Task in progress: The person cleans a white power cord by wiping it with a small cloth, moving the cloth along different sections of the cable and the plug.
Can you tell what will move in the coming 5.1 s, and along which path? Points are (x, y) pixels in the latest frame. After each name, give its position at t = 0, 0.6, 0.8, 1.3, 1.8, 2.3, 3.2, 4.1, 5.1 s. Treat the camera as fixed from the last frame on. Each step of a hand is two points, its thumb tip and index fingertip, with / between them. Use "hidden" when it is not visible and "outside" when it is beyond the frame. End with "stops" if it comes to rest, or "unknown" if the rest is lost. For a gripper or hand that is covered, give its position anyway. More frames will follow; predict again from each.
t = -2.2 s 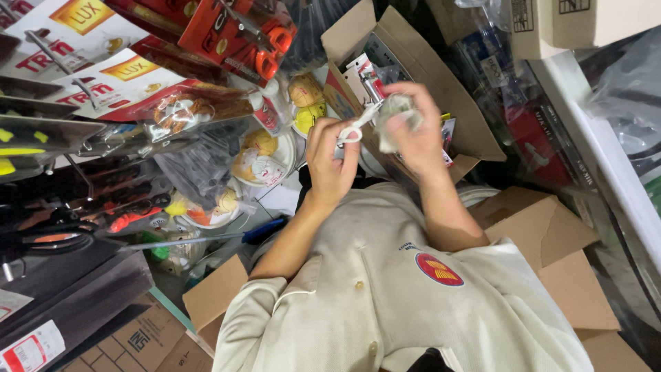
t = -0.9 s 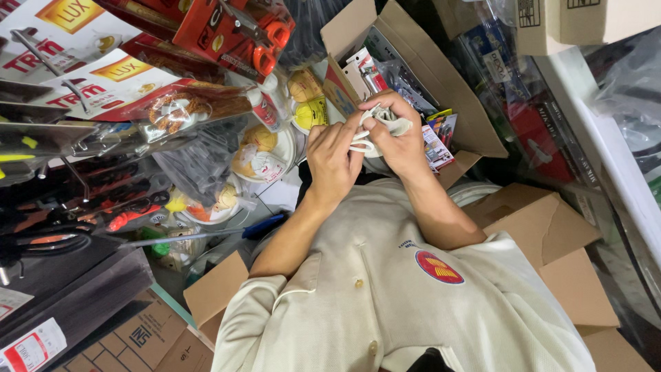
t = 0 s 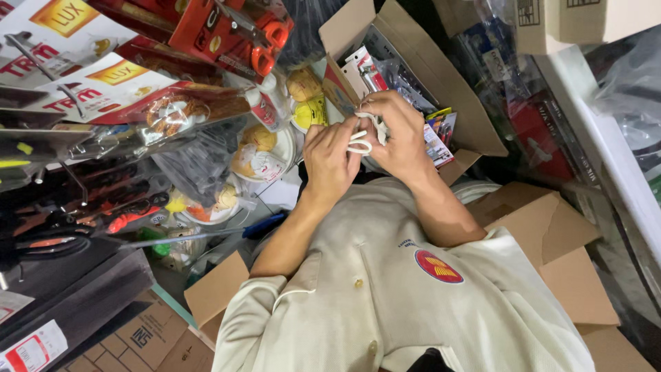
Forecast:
white power cord with plug: (359, 141) (357, 138) (359, 139) (364, 142) (357, 137) (363, 144) (346, 128) (343, 126) (334, 121)
small off-white cloth: (376, 126) (381, 128) (381, 127) (385, 127) (393, 131) (383, 129) (397, 118) (406, 109) (388, 114)
left hand: (360, 138)/(355, 116) (359, 136)/(355, 117) (358, 137)/(356, 117) (360, 143)/(358, 122) (360, 140)/(358, 121) (362, 144)/(360, 125) (355, 131)/(352, 125) (353, 133)/(355, 122) (337, 124)/(337, 117)
right hand: (361, 118)/(362, 107) (371, 119)/(375, 108) (370, 122)/(372, 113) (374, 124)/(379, 113) (380, 126)/(383, 112) (378, 117)/(383, 110) (397, 109)/(402, 93) (414, 86)/(410, 86) (405, 92)/(388, 86)

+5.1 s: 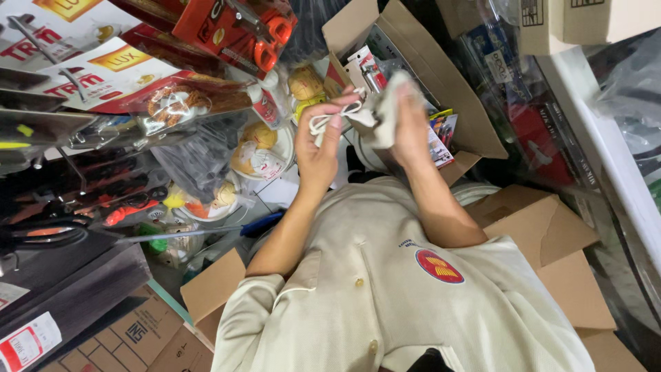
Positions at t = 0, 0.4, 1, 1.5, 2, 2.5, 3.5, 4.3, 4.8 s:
white power cord with plug: (337, 116) (335, 113) (337, 106) (348, 121) (343, 113) (330, 114) (347, 137) (351, 132) (350, 138)
small off-white cloth: (390, 110) (357, 109) (405, 85) (366, 101) (381, 100) (390, 112) (376, 113) (374, 113) (381, 128)
left hand: (340, 118)/(340, 111) (348, 115)/(342, 101) (344, 112)/(346, 111) (348, 122)/(350, 114) (346, 123)/(338, 110) (339, 114)/(341, 113) (360, 133)/(360, 132) (359, 131)/(354, 125) (362, 137)/(365, 129)
right hand: (408, 87)/(391, 81) (358, 106)/(358, 95) (439, 77)/(411, 57) (369, 105)/(371, 88) (374, 109)/(380, 83) (386, 108)/(394, 89) (371, 104)/(367, 98) (366, 115)/(369, 109) (369, 128)/(363, 115)

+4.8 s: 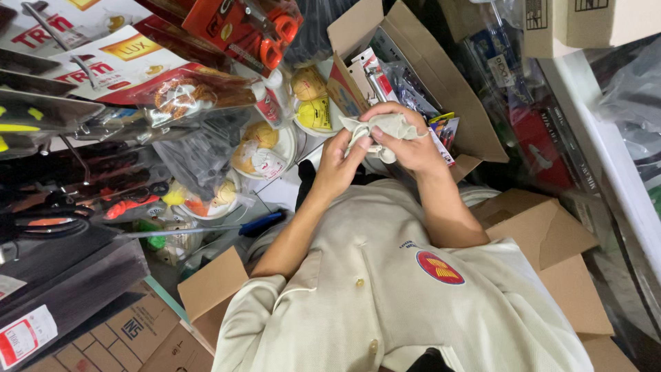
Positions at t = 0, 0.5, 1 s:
white power cord with plug: (353, 141) (355, 139) (344, 125)
left hand: (365, 140)/(369, 132) (373, 137)/(361, 122) (348, 130)/(341, 124)
right hand: (373, 131)/(367, 118) (377, 119)/(376, 107) (365, 130)/(363, 107)

